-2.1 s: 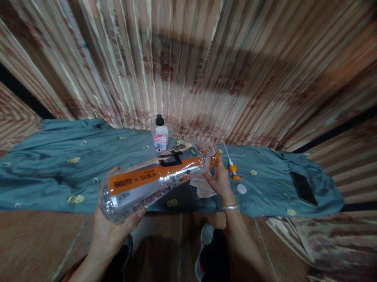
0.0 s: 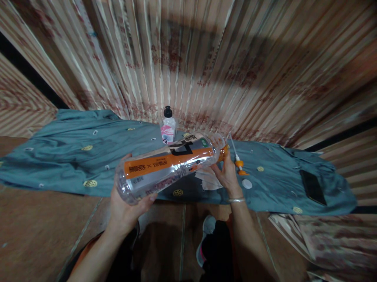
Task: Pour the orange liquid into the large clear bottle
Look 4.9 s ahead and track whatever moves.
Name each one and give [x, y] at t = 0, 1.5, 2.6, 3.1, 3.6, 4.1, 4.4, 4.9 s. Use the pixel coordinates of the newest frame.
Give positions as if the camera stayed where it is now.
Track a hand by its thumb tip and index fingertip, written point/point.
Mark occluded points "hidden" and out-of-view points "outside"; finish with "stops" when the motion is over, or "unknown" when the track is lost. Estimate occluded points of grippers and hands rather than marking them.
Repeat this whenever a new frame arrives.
left hand: [161, 187]/[140, 164] [160, 189]/[137, 163] [159, 189]/[134, 161] stops

